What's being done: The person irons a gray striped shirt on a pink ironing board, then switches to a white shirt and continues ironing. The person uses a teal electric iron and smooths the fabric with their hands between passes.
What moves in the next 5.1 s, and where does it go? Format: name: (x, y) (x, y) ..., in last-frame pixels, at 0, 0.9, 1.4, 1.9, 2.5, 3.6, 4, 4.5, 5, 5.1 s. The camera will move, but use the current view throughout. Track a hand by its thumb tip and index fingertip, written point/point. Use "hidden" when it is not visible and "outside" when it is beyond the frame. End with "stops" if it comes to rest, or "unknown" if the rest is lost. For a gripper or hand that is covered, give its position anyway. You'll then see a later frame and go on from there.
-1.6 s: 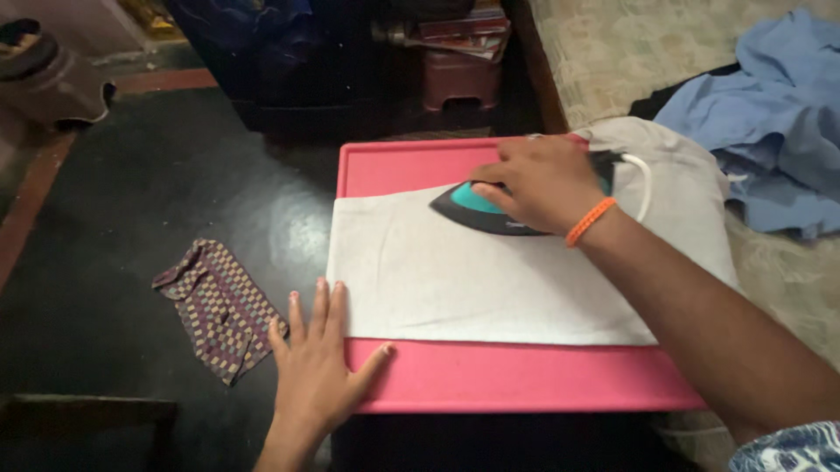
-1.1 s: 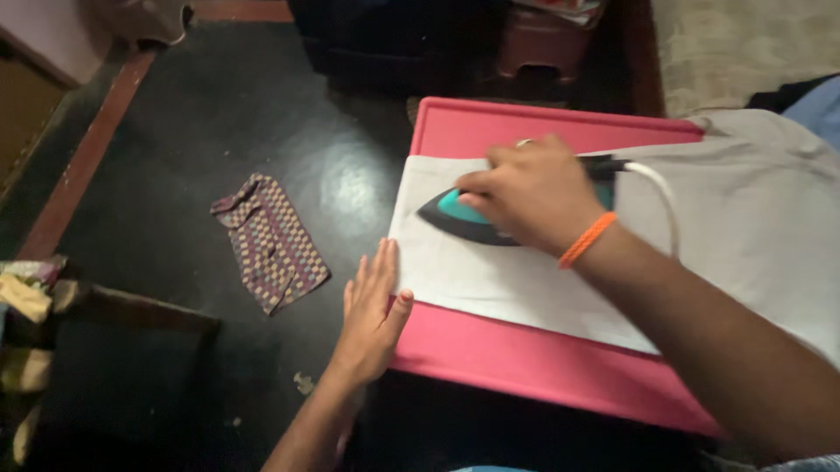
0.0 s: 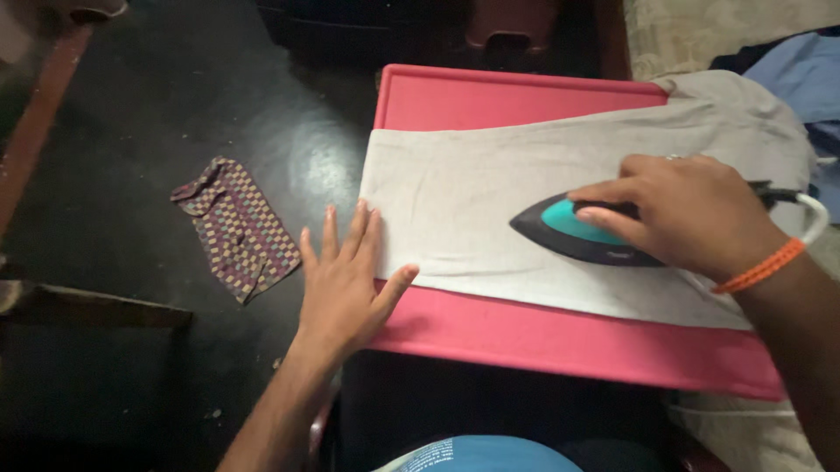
teal and black electric iron: (630, 228) (526, 269) (553, 281) (508, 286) (535, 284) (639, 291) (588, 280) (537, 270) (576, 267) (540, 268)
left hand: (416, 269)/(375, 209) (383, 258)/(378, 177) (336, 264)/(343, 171) (337, 269)/(343, 175) (398, 276)/(391, 181) (501, 346)/(488, 238) (448, 374)/(427, 263) (418, 329)/(376, 242) (417, 321)/(373, 235) (412, 321)/(369, 234)
right hand: (579, 222)/(576, 197) (475, 269)/(473, 249) (506, 282)/(500, 251) (447, 288)/(455, 267) (476, 290)/(488, 266) (603, 289)/(605, 232) (558, 276)/(571, 241) (505, 267)/(521, 239) (544, 261)/(553, 228) (508, 264)/(519, 231)

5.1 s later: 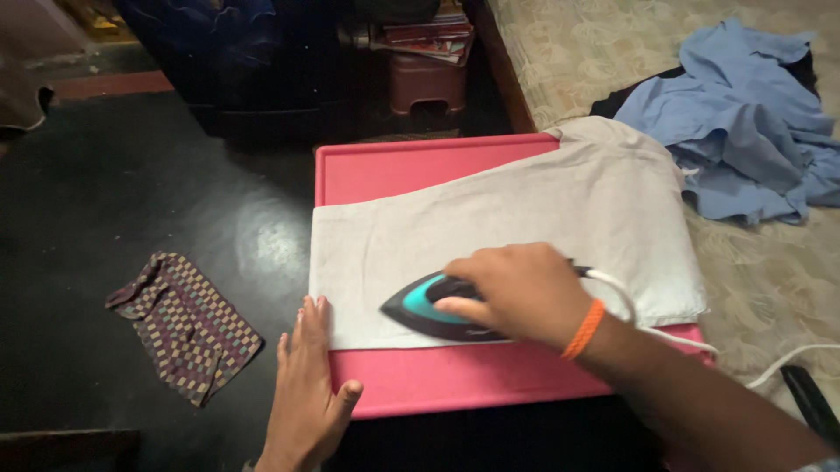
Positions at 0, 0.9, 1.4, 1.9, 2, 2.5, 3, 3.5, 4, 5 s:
teal and black electric iron: (475, 305) (510, 299) (439, 280) (437, 272) (437, 271) (440, 263) (386, 275) (333, 267) (343, 239) (386, 285)
left hand: (364, 381)/(311, 302) (392, 375)/(323, 291) (425, 398)/(398, 340) (424, 396)/(398, 341) (423, 395)/(398, 342) (423, 393)/(397, 340) (415, 393)/(402, 371) (426, 393)/(407, 350) (428, 394)/(408, 354) (418, 389)/(396, 348)
right hand: (445, 308)/(451, 275) (482, 295)/(487, 260) (402, 277)/(419, 246) (404, 269)/(416, 239) (403, 272)/(414, 239) (406, 269)/(414, 235) (349, 290)/(363, 249) (287, 276)/(318, 238) (303, 244)/(324, 211) (346, 293)/(374, 256)

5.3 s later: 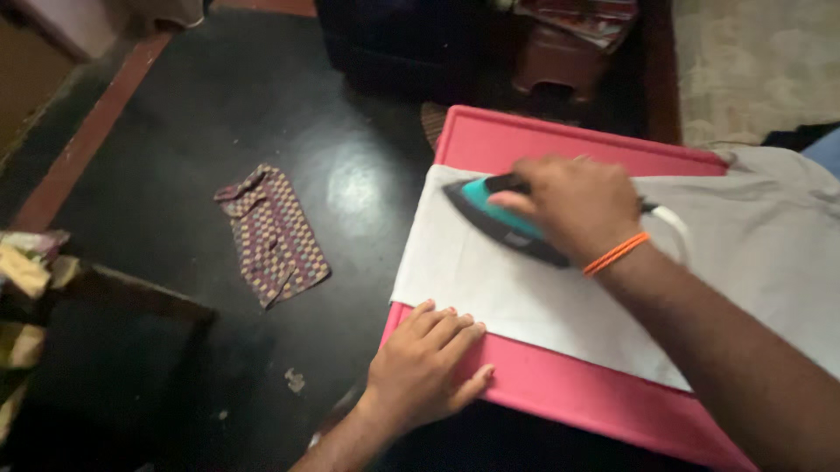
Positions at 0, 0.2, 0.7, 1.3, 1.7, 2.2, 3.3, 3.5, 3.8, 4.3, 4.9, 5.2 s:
teal and black electric iron: (535, 218) (534, 214) (540, 221) (633, 313) (690, 298) (683, 266) (741, 304) (740, 298) (736, 295) (739, 285) (743, 282) (731, 266)
left hand: (487, 372)/(478, 326) (484, 369)/(474, 324) (480, 364)/(471, 320) (499, 263)/(489, 209) (535, 260)/(512, 188) (539, 262)/(525, 194) (642, 253)/(620, 177) (645, 254)/(620, 178) (642, 256)/(619, 178) (638, 257)/(620, 182) (629, 282)/(624, 193) (626, 284)/(625, 195)
right hand: (491, 208)/(524, 184) (491, 201)/(522, 178) (499, 213)/(528, 183) (599, 303)/(617, 270) (683, 266)/(678, 220) (676, 220)/(663, 186) (758, 253)/(747, 217) (760, 246)/(751, 214) (756, 244)/(739, 212) (754, 228)/(742, 195) (768, 226)/(759, 197) (747, 208)/(733, 178)

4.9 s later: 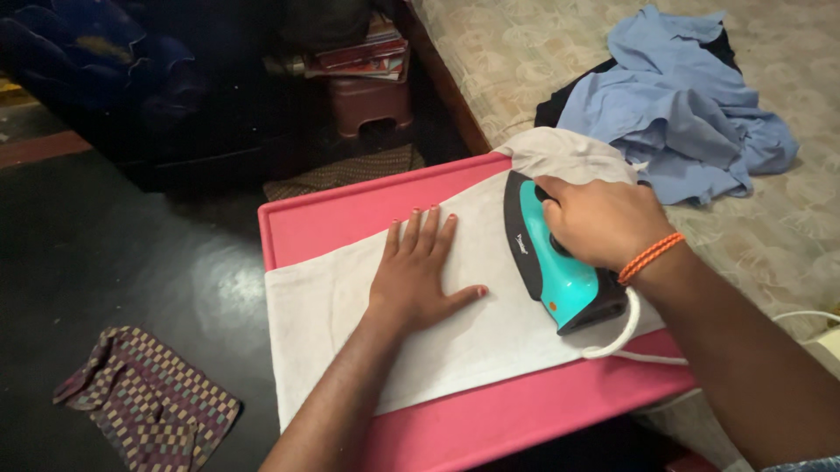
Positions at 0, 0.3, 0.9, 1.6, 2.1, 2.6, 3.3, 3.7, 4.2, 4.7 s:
teal and black electric iron: (562, 256) (548, 246) (548, 262) (526, 284) (562, 256) (580, 267) (595, 292) (542, 308) (548, 318) (774, 323)
left hand: (485, 291)/(448, 214) (484, 294)/(449, 215) (485, 285)/(444, 210) (421, 230)/(399, 182) (474, 268)/(438, 202) (482, 293)/(450, 217) (480, 289)/(449, 215) (382, 221)/(375, 162) (393, 225)/(375, 166) (491, 301)/(472, 214)
right hand: (555, 205)/(543, 180) (534, 196)/(518, 172) (532, 218)/(512, 190) (509, 242)/(490, 214) (551, 210)/(538, 182) (573, 218)/(563, 192) (580, 246)/(565, 218) (533, 311)/(511, 271) (542, 327)/(523, 284) (779, 306)/(788, 288)

